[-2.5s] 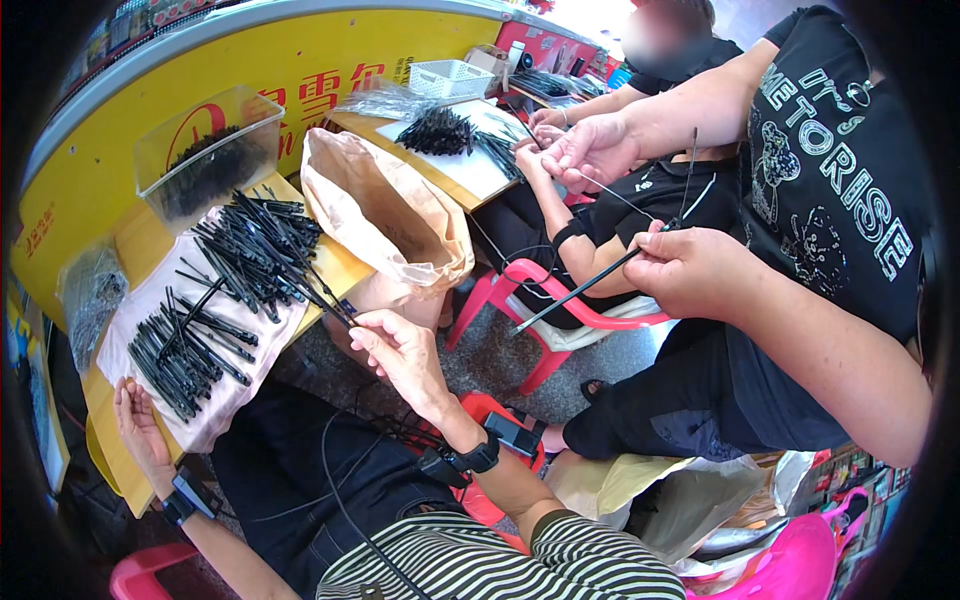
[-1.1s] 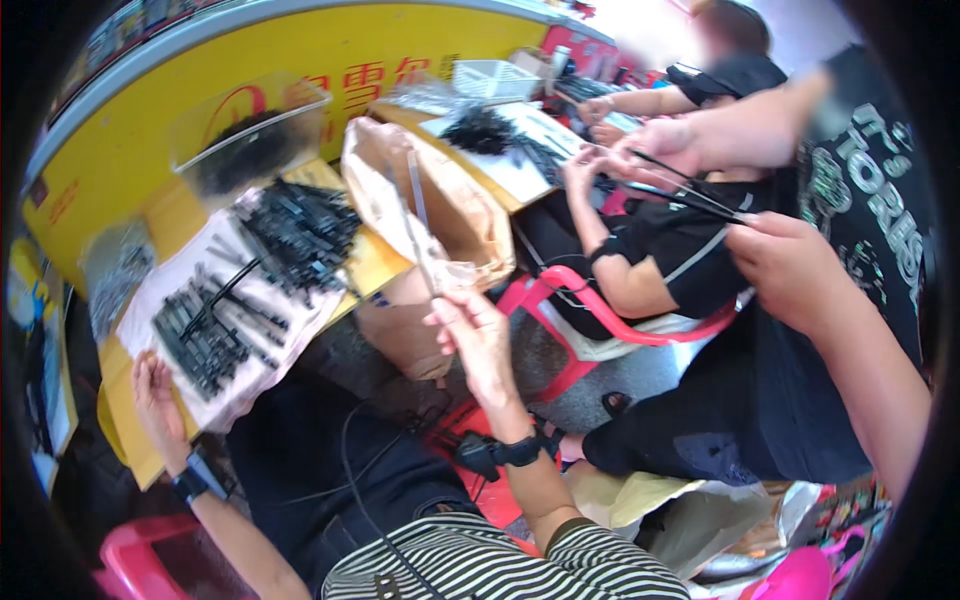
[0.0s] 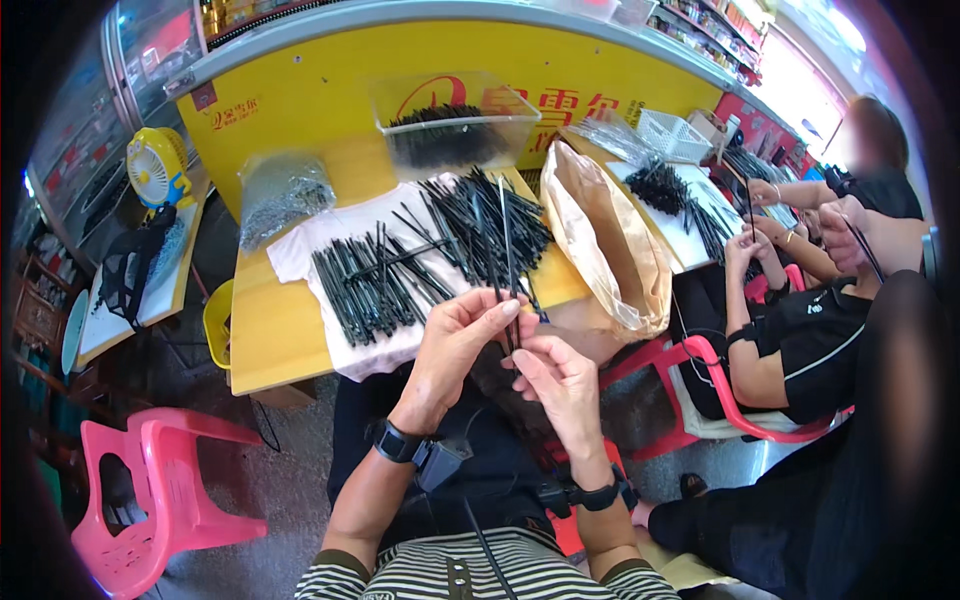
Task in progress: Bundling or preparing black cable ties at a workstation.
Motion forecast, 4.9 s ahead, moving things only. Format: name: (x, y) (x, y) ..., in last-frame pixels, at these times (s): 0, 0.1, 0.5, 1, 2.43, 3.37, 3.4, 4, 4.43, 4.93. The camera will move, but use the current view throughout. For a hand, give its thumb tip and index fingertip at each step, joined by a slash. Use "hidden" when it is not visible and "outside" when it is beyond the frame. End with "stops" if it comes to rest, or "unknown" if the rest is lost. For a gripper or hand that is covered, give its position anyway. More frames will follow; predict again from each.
hinged black rod with wire: (506, 273) (492, 281) (474, 303) (466, 308) (499, 328) (465, 309) (462, 305) (431, 295) (429, 285) (447, 289)
left hand: (513, 304)/(523, 304) (497, 307)/(509, 311) (472, 335)/(487, 337) (465, 340)/(475, 343) (500, 350)/(510, 354) (462, 328)/(478, 327) (456, 324)/(473, 322) (418, 307)/(434, 307) (420, 306)/(437, 302) (425, 304)/(452, 301)
right hand: (531, 345)/(523, 340) (551, 311)/(539, 317) (508, 201)/(493, 214) (476, 198)/(471, 216) (527, 220)/(519, 229) (537, 195)/(496, 178) (564, 184)/(518, 166) (495, 304)/(483, 288) (454, 355)/(451, 346) (465, 355)/(462, 350)

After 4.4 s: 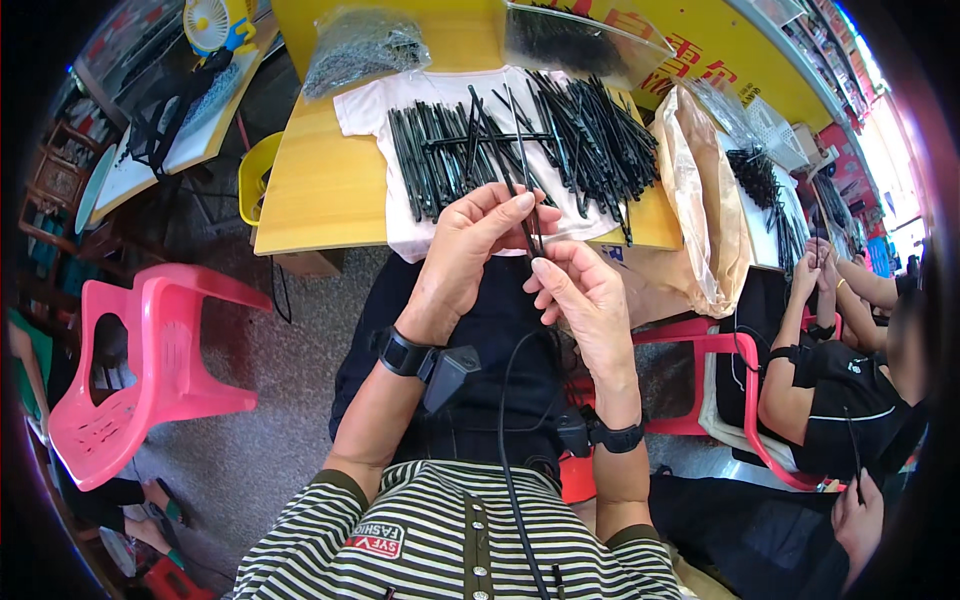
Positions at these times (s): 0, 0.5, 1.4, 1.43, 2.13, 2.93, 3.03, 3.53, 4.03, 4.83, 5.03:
hinged black rod with wire: (523, 177) (541, 189) (477, 125) stops
left hand: (524, 195)/(540, 197) (528, 195)/(555, 202) (425, 167)/(436, 146) (422, 166)/(434, 147) (461, 168)/(452, 148) (480, 178)/(470, 156) (481, 175)/(468, 157) (328, 162)/(333, 153) stops
right hand: (543, 263)/(537, 252) (553, 267)/(546, 260) (556, 211)/(554, 207) (558, 220)/(555, 215) (532, 220)/(528, 220) (529, 233)/(525, 230) (545, 229)/(542, 225) (710, 246)/(706, 255) (713, 237)/(716, 235) (635, 229)/(634, 235) (635, 229)/(634, 234)

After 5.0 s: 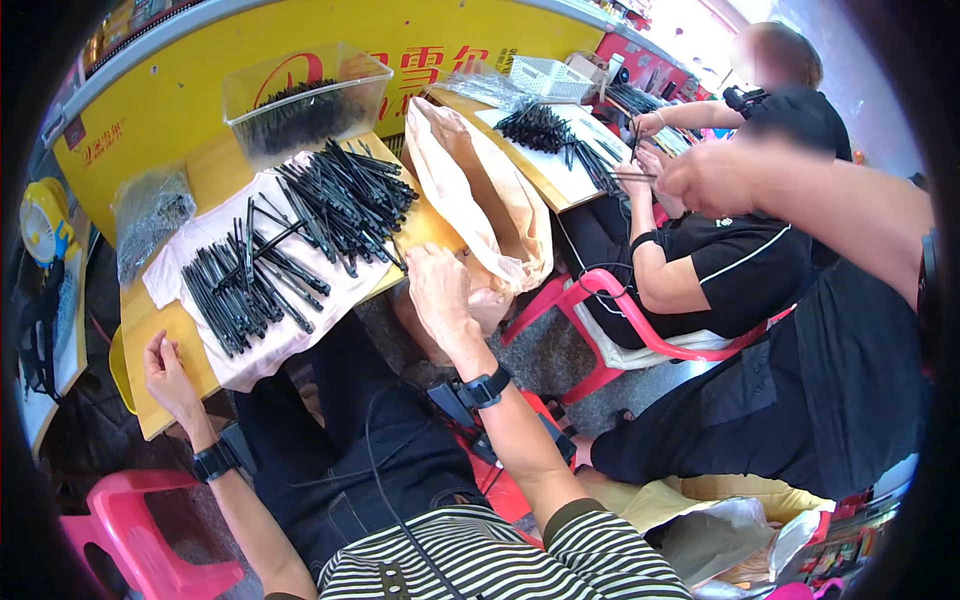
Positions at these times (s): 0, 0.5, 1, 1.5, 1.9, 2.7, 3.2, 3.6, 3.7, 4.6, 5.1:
hinged black rod with wire: (264, 249) (264, 249) (264, 249) (264, 249) (264, 249) (282, 256) (271, 267) (272, 267) (277, 265) hidden hidden
left hand: (163, 341)/(165, 332) (161, 340)/(163, 331) (165, 343)/(166, 333) (173, 311)/(177, 300) (260, 256)/(249, 239) (262, 272)/(255, 260) (256, 288)/(233, 266) (225, 283)/(221, 272) (217, 287)/(214, 275) (261, 309)/(251, 292) (265, 304)/(261, 282)

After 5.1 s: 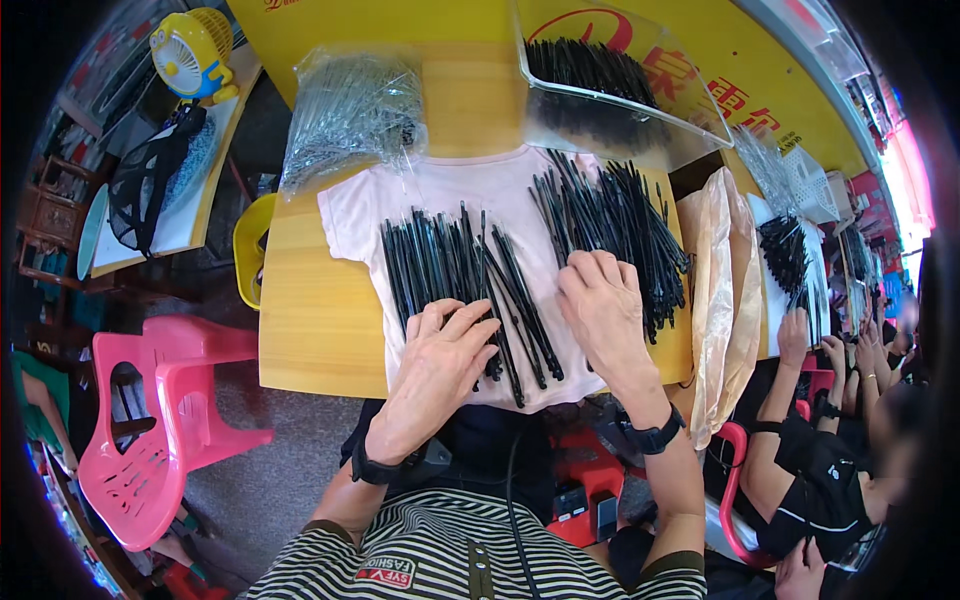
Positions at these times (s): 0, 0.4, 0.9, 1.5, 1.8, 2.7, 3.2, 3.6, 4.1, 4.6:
bunch of black rods: (454, 285) (457, 283) (459, 289) (452, 298) (444, 298) (429, 296) (430, 298) (429, 286) stops
hinged black rod with wire: hidden hidden hidden hidden hidden hidden hidden (470, 307) (461, 318) (493, 315)
left hand: (489, 352)/(494, 323) (487, 351)/(489, 326) (486, 353)/(489, 329) (426, 338)/(410, 300) (423, 334)/(408, 295) (409, 322)/(402, 291) (406, 331)/(402, 305) (426, 341)/(430, 318) (468, 333)/(464, 308) (463, 307)/(470, 292)
right hand: (568, 297)/(567, 284) (574, 284)/(581, 278) (588, 289)/(592, 287) (515, 330)/(538, 313) (493, 341)/(514, 317) (470, 336)/(482, 304) (451, 334)/(477, 312) (472, 352)/(481, 319) (472, 379)/(480, 340) (491, 394)/(492, 374)

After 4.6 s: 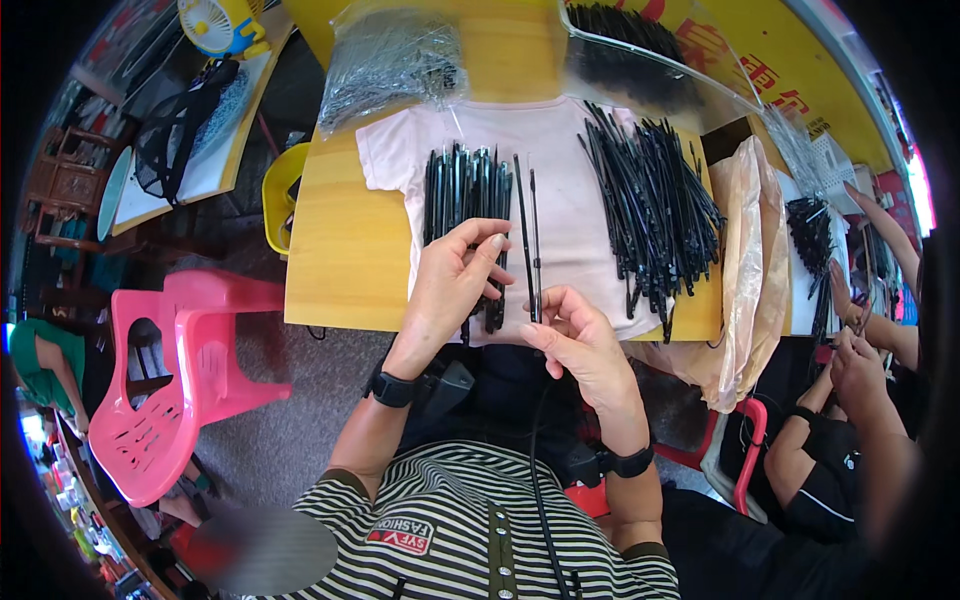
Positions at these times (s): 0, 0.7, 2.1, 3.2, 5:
hinged black rod with wire: (531, 247) (512, 241) (546, 366) (549, 314) (561, 323)
left hand: (502, 239)/(507, 228) (508, 271)/(516, 267) (526, 385)/(524, 382) (512, 336)/(515, 332) (546, 349)/(545, 341)
right hand: (526, 327)/(528, 310) (527, 314)/(524, 311) (617, 357)/(619, 335) (550, 349)/(565, 347) (577, 338)/(573, 333)

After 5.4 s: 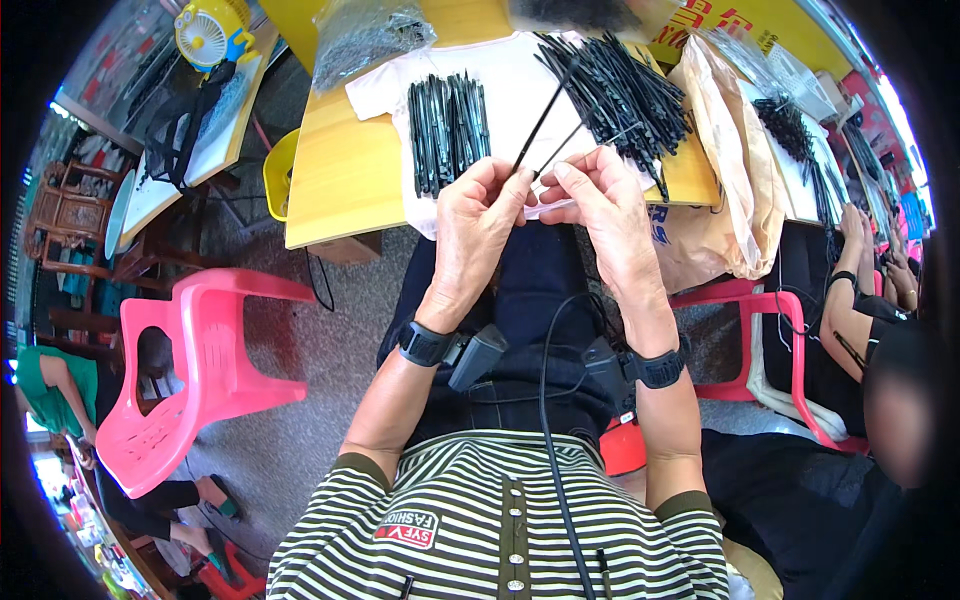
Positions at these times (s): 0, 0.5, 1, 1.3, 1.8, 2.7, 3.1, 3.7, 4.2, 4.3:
hinged black rod with wire: (538, 153) (510, 155) (476, 178) (468, 188) (464, 183) (494, 227) (508, 261) (545, 255) stops
left hand: (527, 177)/(527, 180) (508, 170)/(518, 170) (493, 189)/(492, 179) (487, 186)/(490, 164) (481, 182)/(475, 171) (539, 219)/(540, 222) (537, 231)/(553, 268) (567, 244)/(574, 294) (540, 233)/(547, 243) (525, 226)/(534, 236)
right hand: (564, 161)/(558, 168) (577, 159)/(572, 161) (599, 176)/(595, 177) (596, 198)/(589, 198) (583, 208)/(574, 213) (551, 181)/(559, 180) (557, 192)/(558, 204) (594, 241)/(571, 237) (615, 223)/(591, 223) (617, 224)/(593, 224)

